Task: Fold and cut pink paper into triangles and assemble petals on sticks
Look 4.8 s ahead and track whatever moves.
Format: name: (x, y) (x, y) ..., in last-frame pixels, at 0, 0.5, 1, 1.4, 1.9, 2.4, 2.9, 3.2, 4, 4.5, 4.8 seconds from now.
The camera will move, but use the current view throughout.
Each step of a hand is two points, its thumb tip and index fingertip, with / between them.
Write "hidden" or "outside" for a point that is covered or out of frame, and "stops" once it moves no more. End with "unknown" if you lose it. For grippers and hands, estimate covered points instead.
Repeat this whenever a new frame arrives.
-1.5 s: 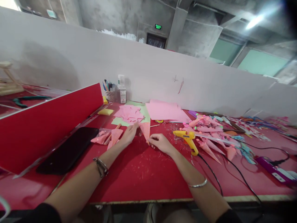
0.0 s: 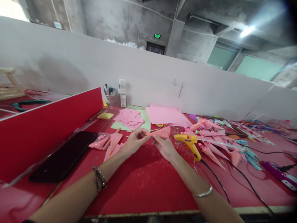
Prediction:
folded pink paper triangle: (162, 133) (162, 134) (160, 135) (156, 135) stops
left hand: (151, 137)/(148, 137) (148, 135)/(146, 137) (147, 135)/(146, 137) (145, 133)/(144, 135) (144, 134)/(142, 136) (143, 134)/(140, 136) (148, 139)/(147, 134) (148, 133)/(147, 137) (152, 140)/(148, 153) (153, 142)/(151, 152) (153, 141)/(149, 153)
right hand: (154, 136)/(154, 136) (155, 137)/(155, 136) (155, 137)/(157, 137) (154, 138)/(155, 137) (154, 138)/(154, 137) (153, 138)/(153, 136) (153, 137)/(152, 135) (153, 136)/(150, 134) (157, 134)/(157, 139) stops

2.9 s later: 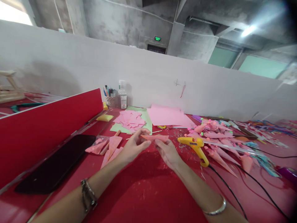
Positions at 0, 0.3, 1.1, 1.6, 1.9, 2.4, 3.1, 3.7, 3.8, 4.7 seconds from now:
folded pink paper triangle: (158, 138) (158, 138) (159, 138) (159, 140) (159, 138) (151, 129) (135, 122) (142, 125) (142, 126) (138, 123)
scissors with red and yellow handles: (162, 127) (162, 127) (162, 127) (162, 127) (162, 127) (162, 127) (159, 124) (156, 122) (157, 123) (156, 117)
left hand: (149, 142)/(148, 137) (149, 136)/(148, 141) (154, 144)/(150, 158) (155, 146)/(153, 157) (155, 145)/(150, 158) (148, 137)/(146, 148) (133, 129)/(134, 137) (137, 132)/(138, 139) (137, 132)/(138, 139) (135, 130)/(134, 138)
right hand: (155, 140)/(154, 138) (155, 139)/(151, 137) (159, 136)/(159, 142) (163, 134)/(161, 142) (160, 135)/(158, 139) (161, 135)/(158, 139) (157, 123)/(156, 121) (156, 121)/(159, 119) (157, 123)/(160, 121) (154, 120)/(156, 118)

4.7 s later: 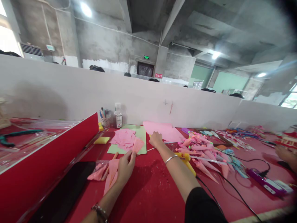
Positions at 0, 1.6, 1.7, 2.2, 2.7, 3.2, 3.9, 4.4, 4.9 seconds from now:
folded pink paper triangle: (137, 146) (140, 147) (147, 150) (138, 159) (138, 158) (144, 162) (143, 162) (145, 164) (147, 169)
scissors with red and yellow handles: (151, 136) (132, 152) (149, 155) (174, 173) (175, 186) (174, 186) (175, 186) (176, 187) (176, 189)
left hand: (135, 153)/(134, 160) (145, 163)/(147, 168) (147, 167)/(149, 172) (137, 175)/(135, 188) (140, 164)/(135, 181) (145, 167)/(140, 185) (146, 166)/(141, 188) (147, 167)/(140, 188) (149, 173)/(139, 194)
right hand: (150, 139)/(151, 136) (149, 171)/(145, 156) (150, 171)/(147, 158) (174, 187)/(172, 185) (172, 200)/(179, 200) (170, 199)/(178, 199) (173, 198)/(181, 200) (173, 200)/(185, 203) (172, 201)/(185, 205)

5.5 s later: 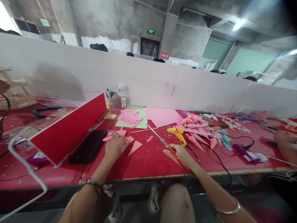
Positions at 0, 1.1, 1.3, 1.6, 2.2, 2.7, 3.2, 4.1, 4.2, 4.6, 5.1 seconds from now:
scissors with red and yellow handles: (165, 144) (165, 145) (163, 147) (164, 147) (166, 148) (166, 148) (166, 148) (166, 146) (166, 146) (167, 147) (170, 148)
folded pink paper triangle: (129, 139) (130, 128) (133, 128) (138, 129) (143, 129) (144, 131) (147, 132) (138, 138) (137, 137) (135, 134) (144, 133)
left hand: (128, 140)/(124, 138) (128, 128)/(128, 133) unknown
right hand: (163, 151)/(172, 156) (163, 154)/(170, 154) (161, 156)/(167, 155) (162, 158)/(168, 155) (163, 157)/(170, 156) (164, 156)/(172, 157) (164, 154)/(170, 157) (166, 153)/(173, 157) (166, 154)/(172, 157) (166, 156)/(173, 159) (169, 156)/(176, 160)

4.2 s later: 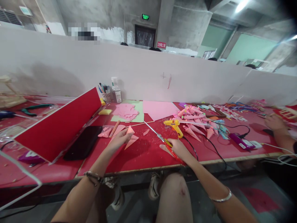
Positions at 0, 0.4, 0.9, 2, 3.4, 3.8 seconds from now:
scissors with red and yellow handles: (162, 139) (162, 140) (166, 140) (166, 139) (164, 133) (163, 135)
folded pink paper triangle: (131, 131) (129, 128) (139, 127) (146, 108) hidden (147, 107)
right hand: (161, 146)/(168, 149) (161, 148)/(169, 151) (164, 148)/(171, 152) (164, 151)/(171, 142) (160, 143)/(169, 136) (162, 141)/(168, 140)

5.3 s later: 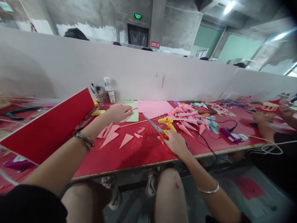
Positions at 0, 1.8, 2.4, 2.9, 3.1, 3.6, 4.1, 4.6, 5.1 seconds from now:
scissors with red and yellow handles: (161, 131) (160, 139) (154, 142) (156, 142) (157, 145) (158, 144) (157, 141) (156, 140) (156, 138)
folded pink paper triangle: (134, 109) (117, 144) hidden hidden hidden hidden hidden hidden hidden
folded pink paper triangle: (110, 139) (113, 129) (125, 129) (128, 125) (131, 126) (130, 124) (133, 124) (131, 124) (135, 126)
left hand: (132, 113)/(129, 117) (114, 135)/(112, 136) (128, 137)/(127, 139) (125, 126)/(130, 125) (131, 126)/(131, 132) (130, 126)/(127, 131) (134, 126)/(130, 132) (131, 126)/(127, 132) (135, 128)/(131, 133)
right hand: (161, 136)/(166, 136) (160, 146)/(165, 149) (153, 157)/(156, 146) (157, 157)/(159, 148) (157, 159)/(159, 147) (158, 158)/(161, 147) (156, 155)/(158, 144) (154, 145)/(161, 147) (154, 145)/(160, 145)

